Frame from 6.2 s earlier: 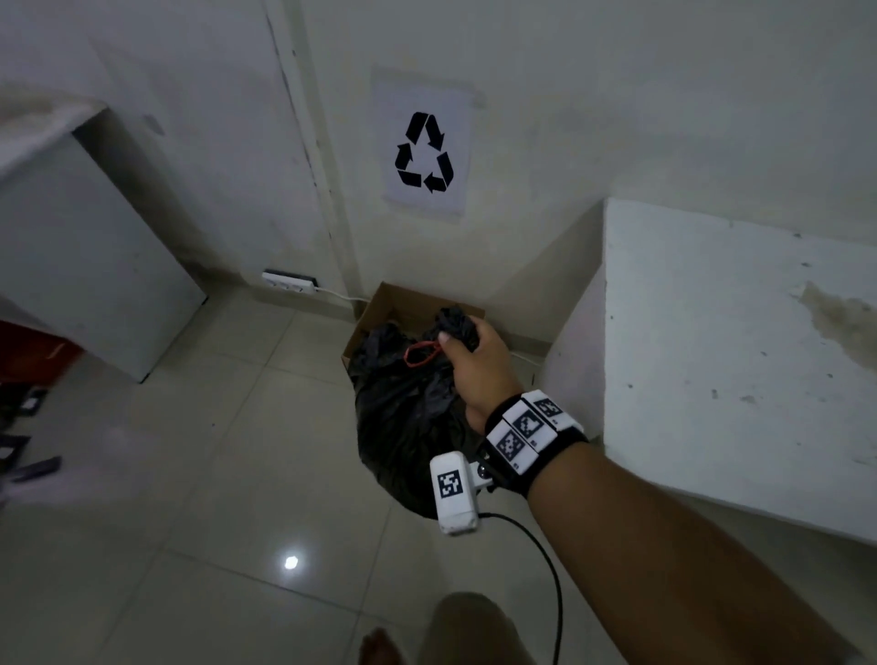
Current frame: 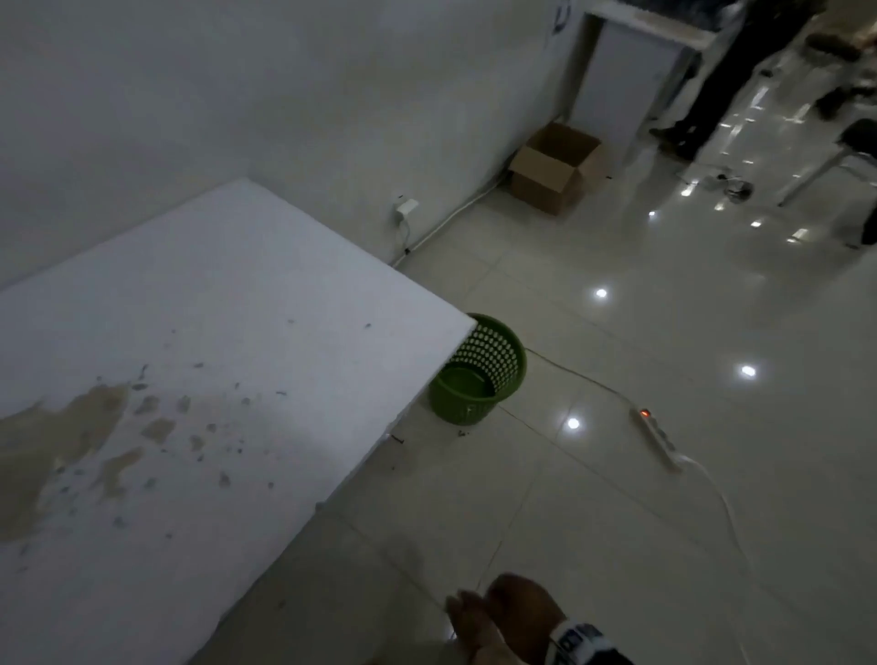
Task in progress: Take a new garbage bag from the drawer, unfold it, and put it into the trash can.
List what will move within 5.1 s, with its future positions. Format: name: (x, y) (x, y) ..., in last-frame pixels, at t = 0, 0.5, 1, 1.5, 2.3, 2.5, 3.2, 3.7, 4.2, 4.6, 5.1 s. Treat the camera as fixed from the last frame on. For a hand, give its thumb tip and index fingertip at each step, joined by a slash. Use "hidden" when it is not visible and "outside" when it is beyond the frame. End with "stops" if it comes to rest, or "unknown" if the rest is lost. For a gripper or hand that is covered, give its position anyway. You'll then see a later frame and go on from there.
white desk drawer: hidden hidden hidden (427, 471) (416, 445) (401, 432) (357, 445) stops
new black garbage bag: hidden hidden (392, 447) (410, 464) (239, 578) (211, 593) (295, 567) (416, 433) (469, 559) (511, 496) (566, 434)

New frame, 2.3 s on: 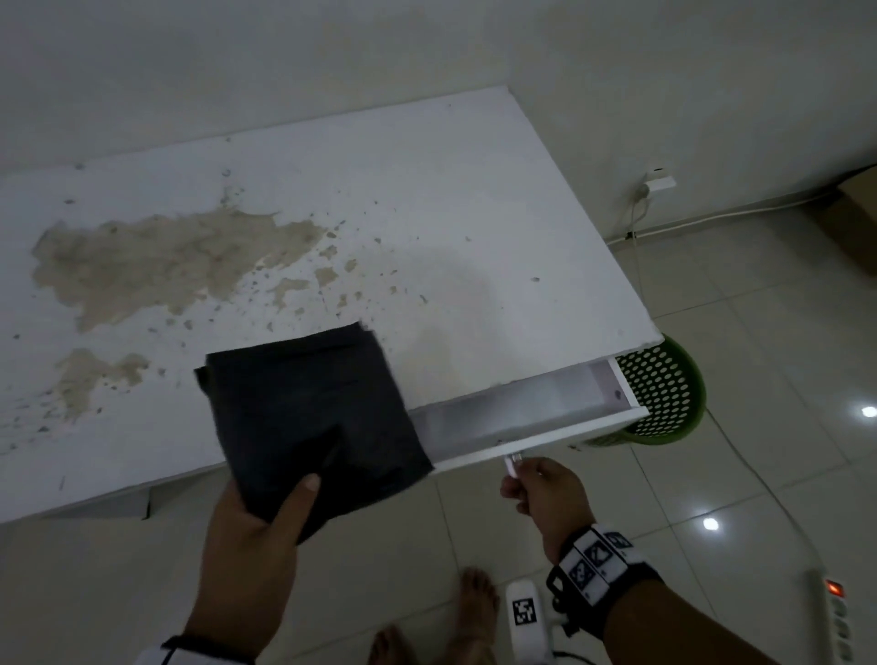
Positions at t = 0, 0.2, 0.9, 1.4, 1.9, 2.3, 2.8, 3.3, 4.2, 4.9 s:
white desk drawer: (518, 425) (511, 404) (466, 389) stops
new black garbage bag: (312, 422) (295, 418) (352, 446) (519, 412) (491, 570) (577, 553) (703, 544) (847, 530) outside (806, 356)
left hand: (317, 471)/(305, 442) (286, 450)/(277, 423) (323, 493)/(319, 442) (405, 528)/(401, 475) (440, 639)/(460, 591) outside/(533, 611) (782, 596)/(837, 599) outside outside (814, 311)/(843, 306)
right hand: (520, 466)/(510, 474) (508, 424)/(500, 437) (490, 405)/(467, 439) (517, 486)/(516, 479) (559, 662)/(592, 518) outside outside outside outside outside

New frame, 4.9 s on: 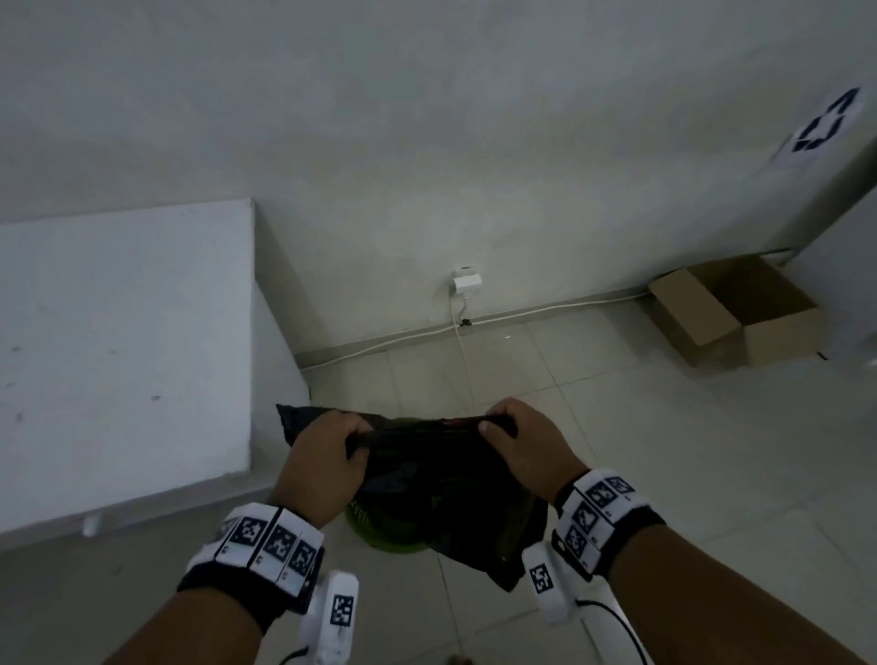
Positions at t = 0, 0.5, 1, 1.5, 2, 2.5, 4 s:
new black garbage bag: (438, 480) (422, 487) (407, 496) (403, 490) (406, 486) (394, 501) (409, 489)
left hand: (362, 449)/(373, 447) (344, 458)/(343, 464) (367, 475)/(363, 483) (369, 469)/(350, 477) (339, 476)/(347, 464) (351, 470)/(347, 475) (361, 497)/(353, 493)
right hand: (484, 419)/(486, 427) (463, 439)/(456, 443) (436, 471)/(428, 463) (442, 465)/(428, 454) (456, 447)/(456, 443) (407, 463)/(405, 455) (445, 475)/(457, 474)

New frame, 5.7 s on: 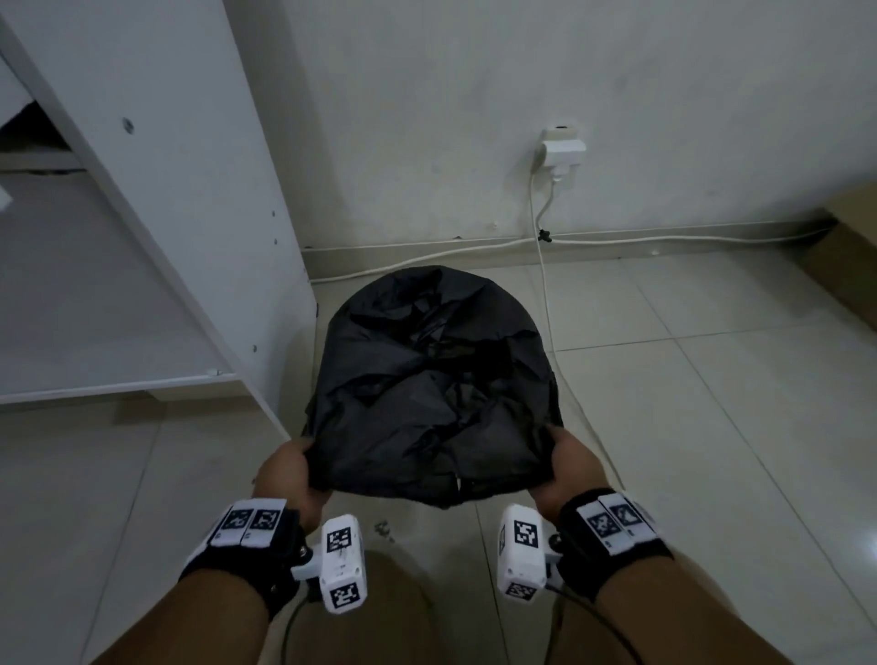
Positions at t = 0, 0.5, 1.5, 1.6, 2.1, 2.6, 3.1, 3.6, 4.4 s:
new black garbage bag: (434, 387) (444, 368) (446, 385) (444, 378) (443, 375) (444, 371) (443, 371) (440, 367) (442, 361)
green plastic trash can: (436, 391) (442, 368) stops
left hand: (315, 435)/(325, 434) (329, 362)/(350, 373) (403, 411)/(402, 420) (403, 406)/(406, 413) (409, 435)/(395, 448) (406, 456)/(413, 479) (431, 468)/(418, 457) (432, 478)/(425, 492) (431, 460)/(433, 453)
right hand: (524, 420)/(516, 425) (562, 362)/(556, 342) (504, 418)/(500, 429) (503, 411)/(500, 432) (512, 437)/(527, 431) (475, 439)/(468, 454) (471, 460)/(470, 460) (446, 462)/(466, 478) (448, 461)/(457, 475)

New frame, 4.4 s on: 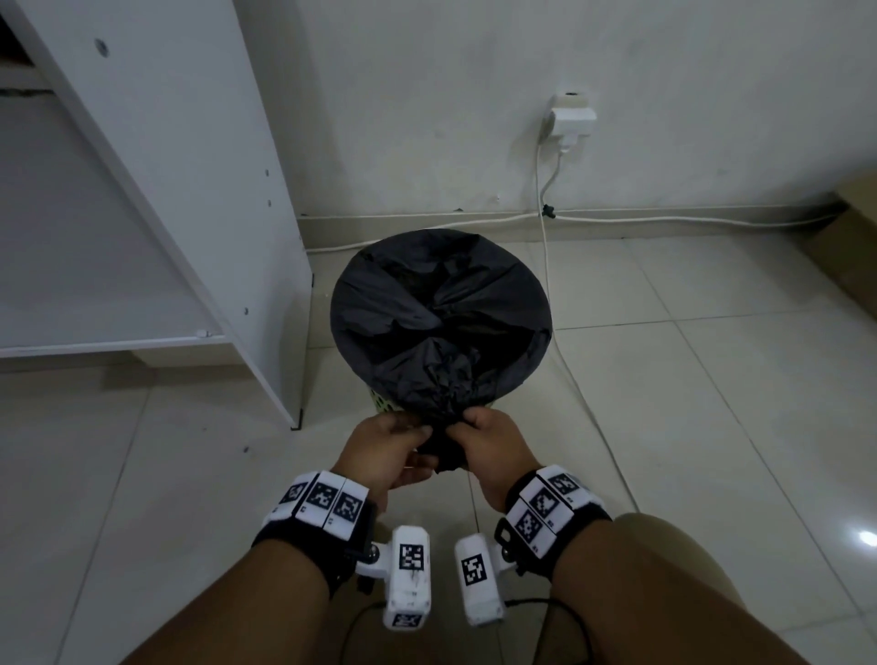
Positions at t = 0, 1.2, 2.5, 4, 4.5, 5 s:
left hand: (426, 429)/(428, 423) (417, 431)/(425, 430) (424, 442)/(425, 419) (426, 434)/(433, 428) (415, 405)/(418, 408) (410, 409)/(414, 418)
right hand: (443, 431)/(452, 445) (469, 427)/(465, 429) (423, 433)/(423, 446) (440, 424)/(433, 435) (427, 424)/(418, 416) (448, 414)/(447, 430)

